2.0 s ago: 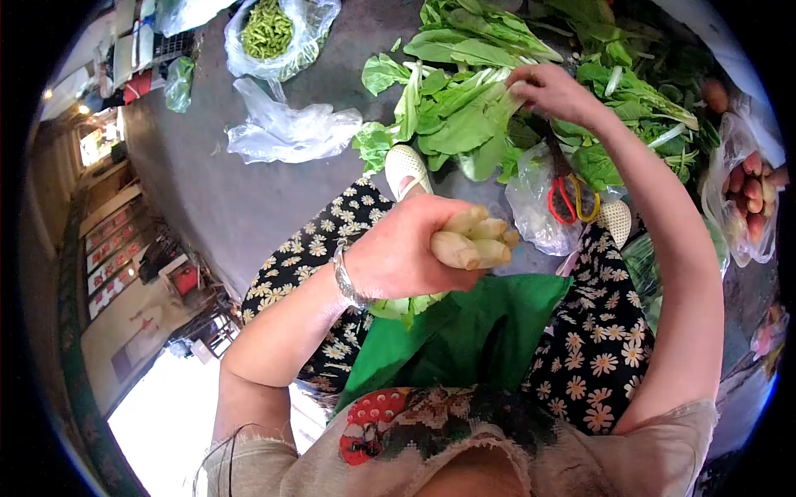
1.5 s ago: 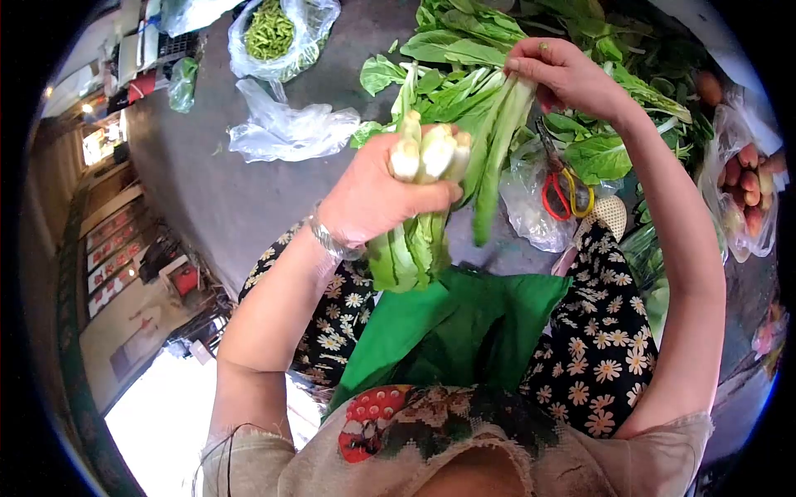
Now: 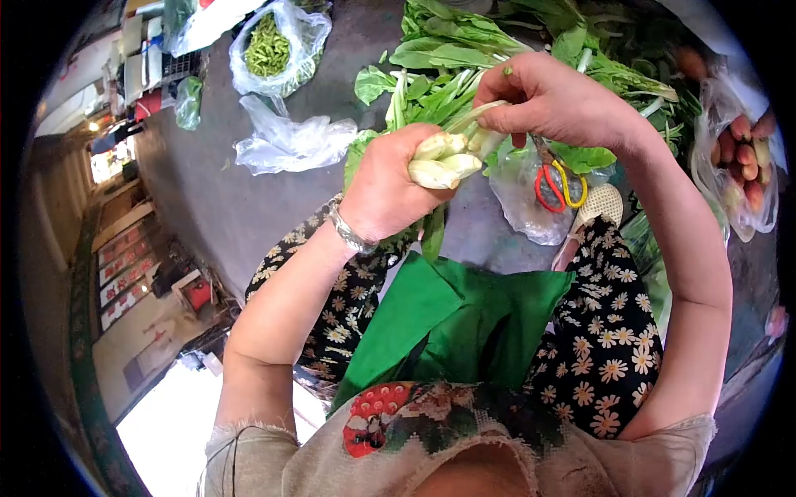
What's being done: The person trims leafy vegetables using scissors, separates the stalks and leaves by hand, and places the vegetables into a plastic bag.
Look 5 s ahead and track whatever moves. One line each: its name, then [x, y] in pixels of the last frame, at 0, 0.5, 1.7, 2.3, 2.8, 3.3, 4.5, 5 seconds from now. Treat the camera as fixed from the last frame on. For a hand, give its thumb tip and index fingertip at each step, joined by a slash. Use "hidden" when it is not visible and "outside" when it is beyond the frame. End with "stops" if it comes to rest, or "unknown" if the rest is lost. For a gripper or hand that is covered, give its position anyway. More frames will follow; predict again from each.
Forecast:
large bunch of leafy greens: [435, 168] [416, 152] [376, 173] [380, 174] [389, 190] [406, 177] [414, 198] [417, 193]
left hand: [448, 188]/[451, 151] [439, 173]/[444, 122] [404, 172]/[388, 76] [412, 166]/[405, 125] [419, 176]/[411, 130] [439, 171]/[431, 107] [439, 178]/[444, 130] [439, 174]/[442, 114]
right hand: [482, 118]/[486, 116] [531, 55]/[537, 69] [491, 83]/[477, 75] [506, 114]/[505, 102] [490, 55]/[481, 47] [467, 66]/[465, 72] [467, 85]/[453, 82] [447, 93]/[459, 103]

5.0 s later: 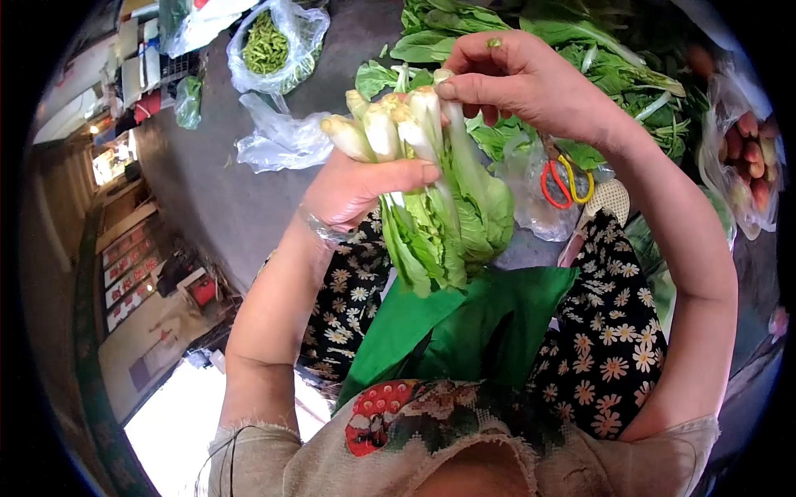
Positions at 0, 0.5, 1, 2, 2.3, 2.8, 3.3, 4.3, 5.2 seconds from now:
large bunch of leafy greens: [417, 193] [427, 192] [423, 204] [377, 178] [369, 192] [263, 331] [287, 350] [314, 331] [321, 326]
red and yellow handled scissors: [563, 174] [563, 174] [563, 174] [557, 170] [565, 167] [639, 206] outside [527, 431] [549, 400]
left hand: [438, 173]/[441, 111] [444, 178]/[449, 113] [443, 214]/[456, 123] [403, 193]/[410, 111] [402, 210]/[383, 101] [268, 361]/[231, 226] [278, 366]/[253, 275] [305, 342]/[323, 230] [356, 333]/[316, 251]
right hand: [446, 90]/[458, 100] [465, 100]/[482, 100] [468, 130]/[483, 126] [569, 183]/[578, 179] [575, 179]/[584, 173] [640, 231]/[637, 168] outside/[545, 373] [478, 425]/[568, 398] [498, 400]/[617, 358]

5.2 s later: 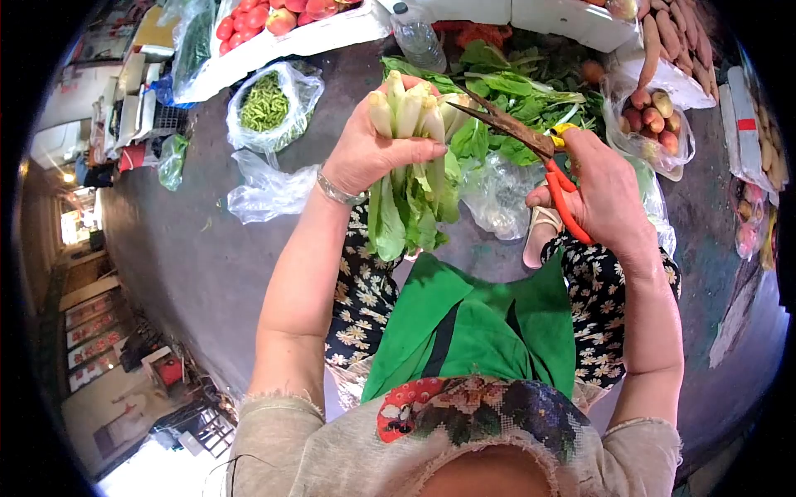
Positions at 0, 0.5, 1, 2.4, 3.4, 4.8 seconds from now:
large bunch of leafy greens: [413, 162] [424, 167] [438, 166] [443, 165] [438, 162] [421, 160]
red and yellow handled scissors: [547, 153] [547, 149] [558, 151] [553, 151] [587, 130] [551, 153]
left hand: [440, 151]/[433, 93] [444, 151]/[443, 99] [455, 141]/[454, 96] [461, 146]/[455, 97] [454, 141]/[452, 93] [445, 158]/[440, 99]
right hand: [528, 197]/[570, 149] [523, 196]/[571, 151] [531, 189]/[576, 170] [534, 195]/[568, 142] [572, 160]/[564, 159] [527, 193]/[553, 174]

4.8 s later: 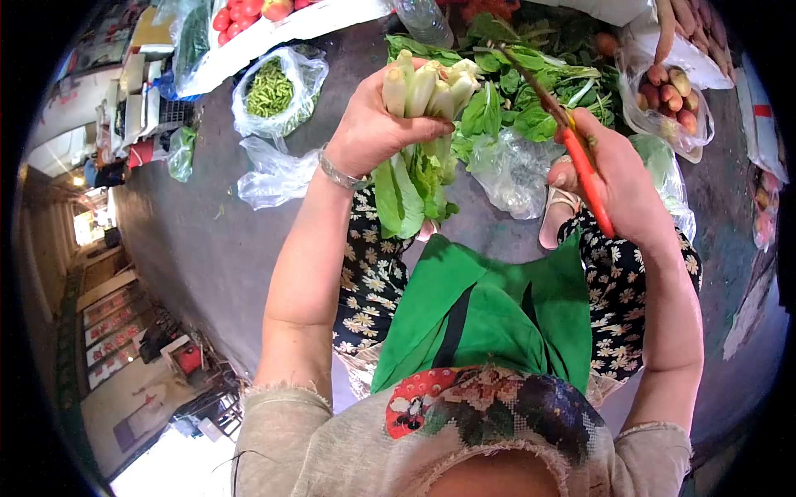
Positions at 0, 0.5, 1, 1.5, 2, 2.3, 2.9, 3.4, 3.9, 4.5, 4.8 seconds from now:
large bunch of leafy greens: [423, 137] [427, 124] [433, 125] [441, 130] [452, 139] [442, 135] [436, 132] [433, 134] [439, 139] [441, 163] [441, 164]
red and yellow handled scissors: [566, 127] [548, 138] [540, 136] [545, 137] [538, 138] [554, 134] [544, 141] [546, 141] [542, 141] [541, 133] [533, 133]
left hand: [448, 134]/[440, 70] [459, 129]/[448, 79] [459, 127]/[447, 80] [457, 142]/[462, 86] [477, 143]/[475, 89] [464, 136]/[460, 75] [458, 131]/[453, 75] [459, 129]/[452, 74] [464, 131]/[460, 80] [471, 143]/[471, 102] [470, 140]/[468, 100]
right hand: [540, 171]/[569, 150] [534, 187]/[578, 148] [532, 181]/[576, 154] [530, 193]/[565, 138] [521, 188]/[567, 158] [531, 183]/[568, 156] [527, 196]/[565, 148] [539, 187]/[577, 157] [524, 200]/[564, 140] [524, 182]/[573, 140] [520, 178]/[565, 155]

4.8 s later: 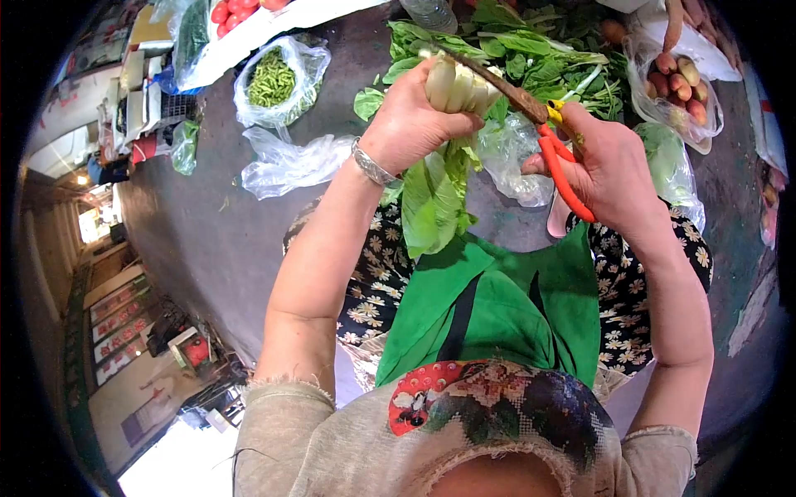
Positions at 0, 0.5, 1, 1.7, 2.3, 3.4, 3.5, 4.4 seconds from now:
large bunch of leafy greens: [445, 149] [443, 137] [433, 147] [483, 175] [742, 204] [680, 254] [676, 245] [656, 240]
red and yellow handled scissors: [541, 118] [535, 137] [521, 168] stops
clear plastic bag of greens: [672, 168] [672, 168] [672, 168] [672, 168] hidden [694, 208] [708, 213] [670, 186]
left hand: [475, 124]/[473, 83] [468, 111]/[455, 44] [444, 114]/[441, 39] [456, 64]/[449, 30] [455, 50]/[465, 32] [647, 223]/[654, 235] [676, 225]/[686, 232] [650, 155]/[670, 151]
right hand: [528, 163]/[575, 140] [533, 151]/[553, 155] [494, 112]/[475, 69] [456, 177]/[444, 138] unknown

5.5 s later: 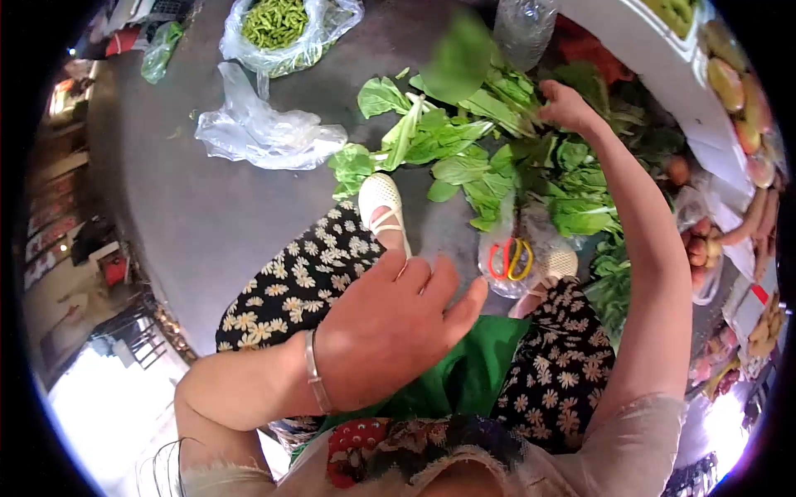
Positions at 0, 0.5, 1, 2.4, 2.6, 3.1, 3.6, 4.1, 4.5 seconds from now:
small bunch of leafy greens: [504, 106] [468, 145] [521, 155] [448, 213] [431, 213] [453, 210] [465, 210] [444, 198] [456, 198]
left hand: [431, 318]/[468, 281] [456, 291]/[496, 257] [466, 257]/[499, 220] [491, 214]/[463, 206] [466, 214]/[449, 206] [486, 213]/[484, 154] [496, 210]/[489, 204] [492, 216]/[486, 197] [475, 203]/[483, 139]
right hand: [536, 112]/[538, 80] [509, 177]/[502, 147] [539, 155]/[536, 166] [506, 180]/[510, 169] [513, 154]/[510, 149] [512, 181]/[504, 165] [504, 140]/[500, 131] [506, 141]/[509, 140] [510, 160]/[500, 150]

